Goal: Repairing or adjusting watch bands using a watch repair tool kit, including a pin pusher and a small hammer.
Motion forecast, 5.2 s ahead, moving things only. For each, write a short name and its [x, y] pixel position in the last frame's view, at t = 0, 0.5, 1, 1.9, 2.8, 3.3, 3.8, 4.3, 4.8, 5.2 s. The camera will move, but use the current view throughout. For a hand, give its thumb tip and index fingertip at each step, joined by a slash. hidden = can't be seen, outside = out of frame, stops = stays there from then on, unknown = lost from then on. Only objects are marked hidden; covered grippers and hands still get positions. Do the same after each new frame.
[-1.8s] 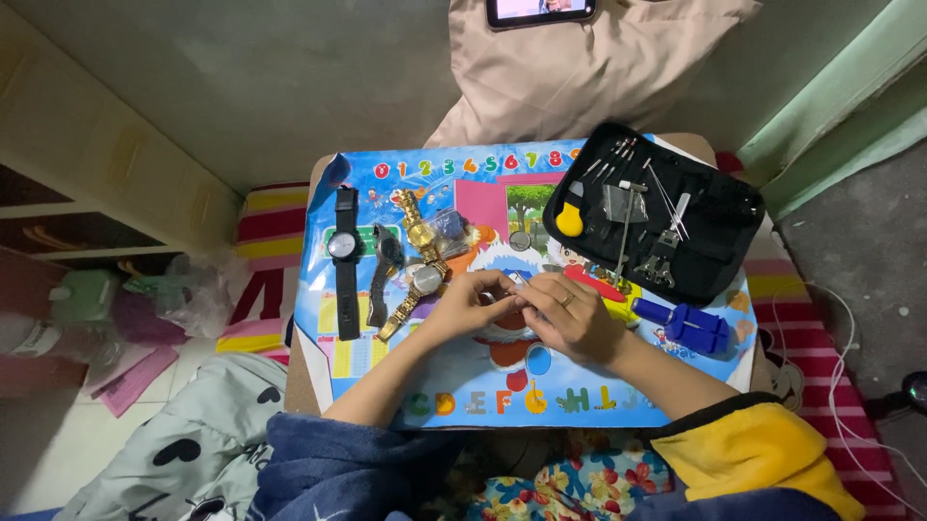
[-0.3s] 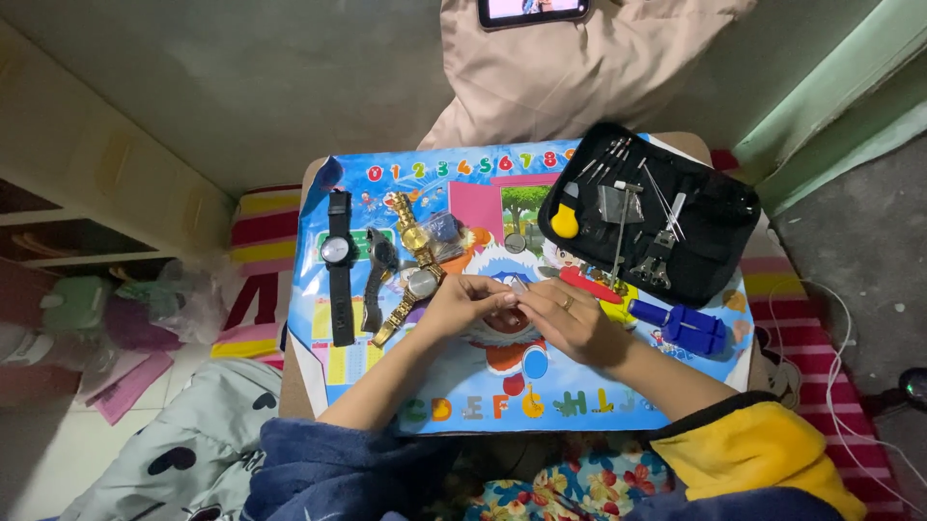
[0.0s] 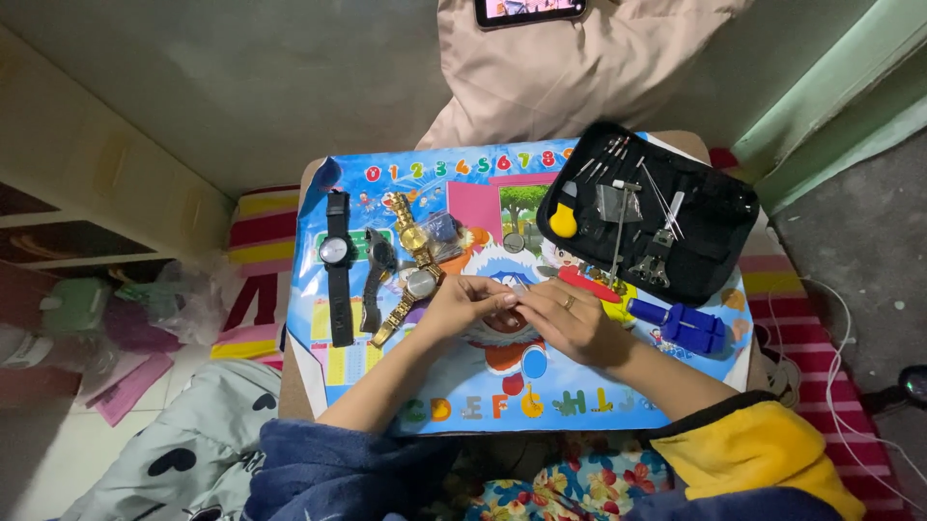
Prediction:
long silver metal tool: [621, 233] [621, 233] [621, 233] [621, 233] [624, 194] [522, 291] [518, 286] [520, 288] [518, 289] [526, 277]
small blue-tipped screwdriver: hidden hidden [526, 285] [529, 239] [521, 262] stops
small metal watch case: [516, 291] [515, 293] [512, 290] [511, 297] [481, 272] stops
left hand: [511, 300]/[512, 298] [516, 305]/[518, 299] [505, 294]/[507, 294] [511, 303]/[513, 294] [480, 276]/[479, 273] stops
right hand: [518, 303]/[512, 297] [516, 304]/[512, 296] [520, 299]/[521, 281] [547, 268]/[528, 251] [631, 233]/[638, 229] [534, 304]/[534, 298] [533, 298]/[535, 295] [538, 302]/[538, 300] [541, 301]/[540, 300] [547, 294]/[546, 290]

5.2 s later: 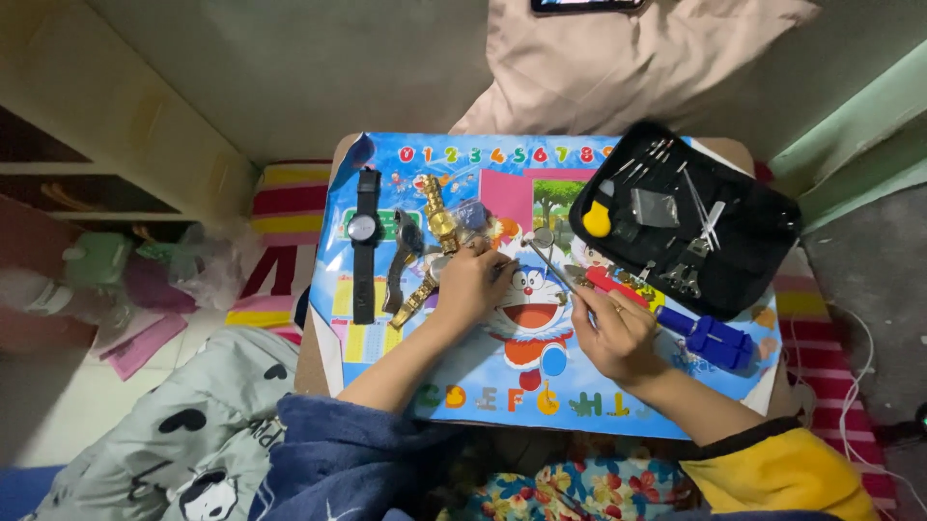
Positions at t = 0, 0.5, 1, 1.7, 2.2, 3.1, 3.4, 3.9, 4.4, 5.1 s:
long silver metal tool: [559, 274] [666, 217] [666, 240] stops
right hand: [576, 292]/[575, 288] [662, 242]/[658, 229] [573, 280]/[570, 279] [541, 313]/[540, 315] [550, 318]/[542, 317] [557, 324]/[543, 314] [555, 325]/[546, 323] stops

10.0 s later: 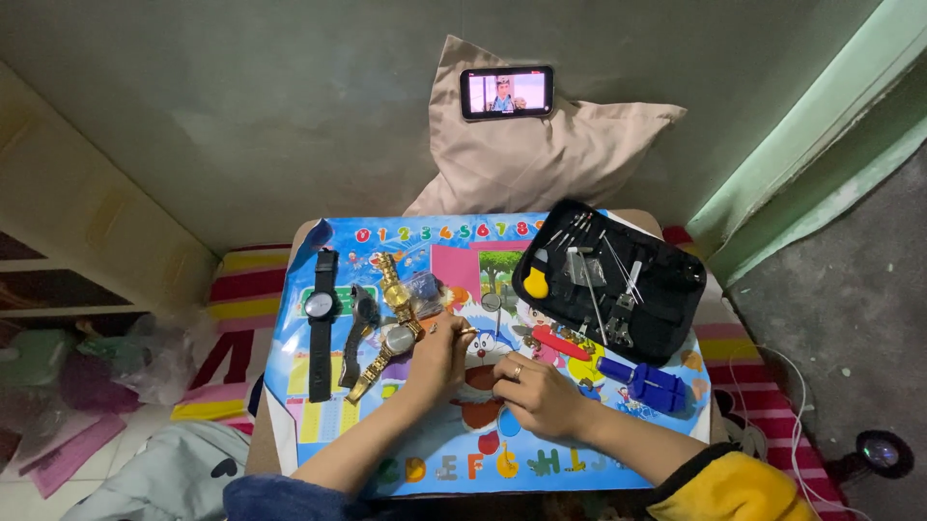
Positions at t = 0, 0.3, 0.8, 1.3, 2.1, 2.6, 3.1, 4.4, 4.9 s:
small metal watch case: [466, 331] [471, 336] [474, 339] [475, 342] [476, 346] [414, 305] [449, 318] [457, 326] [462, 327]
left hand: [469, 336]/[464, 331] [478, 338]/[470, 331] [482, 341]/[474, 336] [482, 344]/[476, 339] [483, 348]/[478, 343] [424, 306]/[420, 308] [455, 316]/[452, 308] [459, 324]/[457, 317] [465, 326]/[465, 323]
right hand: [505, 395]/[501, 397] [506, 397]/[501, 400] [505, 398]/[501, 401] [506, 401]/[502, 402] [508, 403]/[503, 405] [529, 355]/[526, 356] [509, 348]/[507, 351] [474, 352]/[478, 361] [507, 319]/[509, 327]

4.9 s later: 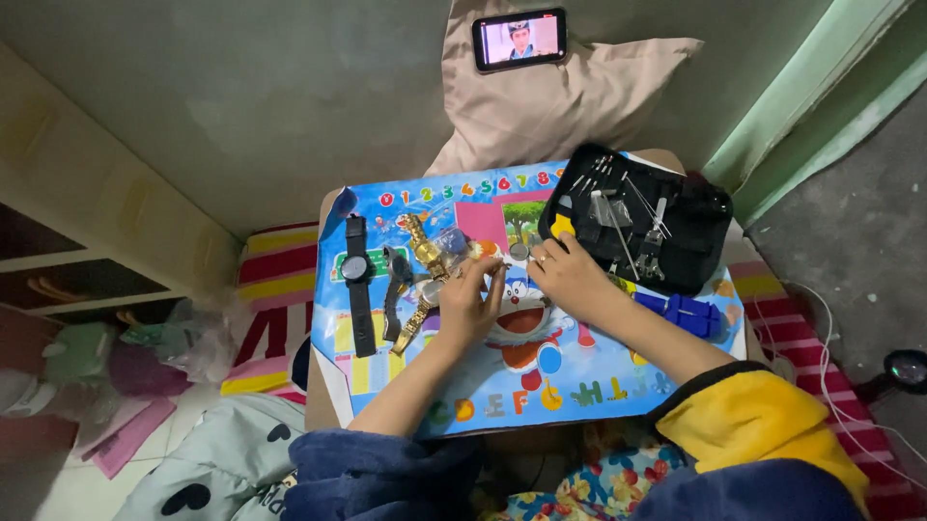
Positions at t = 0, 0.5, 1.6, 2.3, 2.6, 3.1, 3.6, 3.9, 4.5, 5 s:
small metal watch case: [497, 266] [500, 269] [530, 290] [498, 268] [495, 269] [497, 274] [506, 280] [522, 293] [527, 289] [533, 295]
left hand: [500, 265]/[500, 262] [504, 269]/[503, 270] [534, 293]/[532, 291] [510, 274]/[507, 270] [503, 268]/[500, 267] [507, 276]/[505, 275] [514, 282]/[511, 280] [522, 292]/[521, 290] [525, 294]/[529, 288] [531, 300]/[531, 295]
right hand: [536, 261]/[539, 268] [545, 292]/[551, 290] [550, 299]/[534, 302] [549, 292]/[535, 293] [539, 329]/[523, 331] [536, 359]/[525, 364] [553, 303]/[540, 300] [552, 294]/[538, 290] [551, 296]/[534, 295] [545, 299]/[537, 294]

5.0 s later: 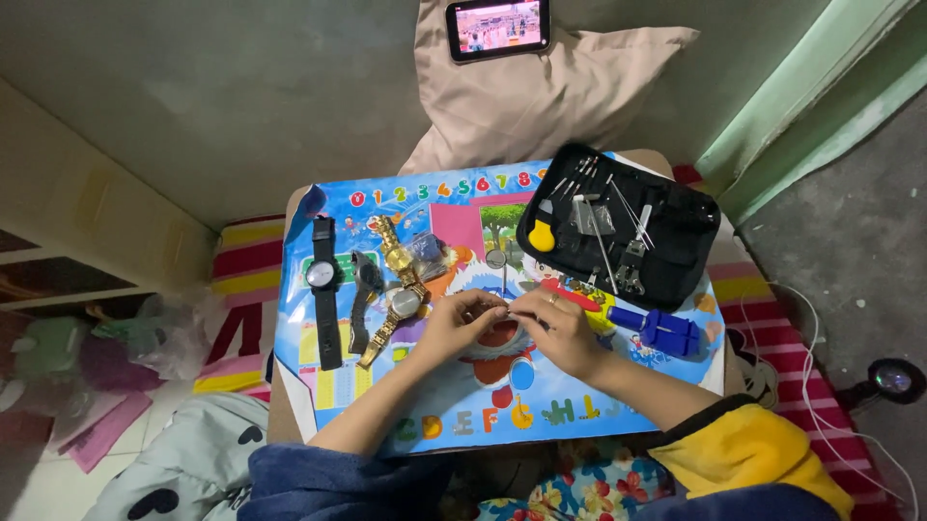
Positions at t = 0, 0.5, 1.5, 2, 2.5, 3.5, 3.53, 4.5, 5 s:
small metal watch case: [504, 307] [504, 310] [507, 312] [504, 312] [504, 313] [505, 315] [504, 315] [491, 302] [476, 288]
left hand: [502, 312]/[503, 305] [502, 316]/[504, 314] [503, 321]/[503, 319] [502, 320]/[502, 320] [504, 321]/[503, 322] [506, 321]/[502, 321] [506, 321]/[503, 321] [496, 309]/[494, 310] [481, 291]/[477, 291]
right hand: [517, 312]/[508, 307] [513, 317]/[508, 317] [519, 316]/[508, 314] [515, 317]/[505, 314] [510, 324]/[502, 313] [509, 327]/[501, 314] [509, 327]/[501, 314] [521, 308]/[518, 298] [530, 306]/[527, 305]

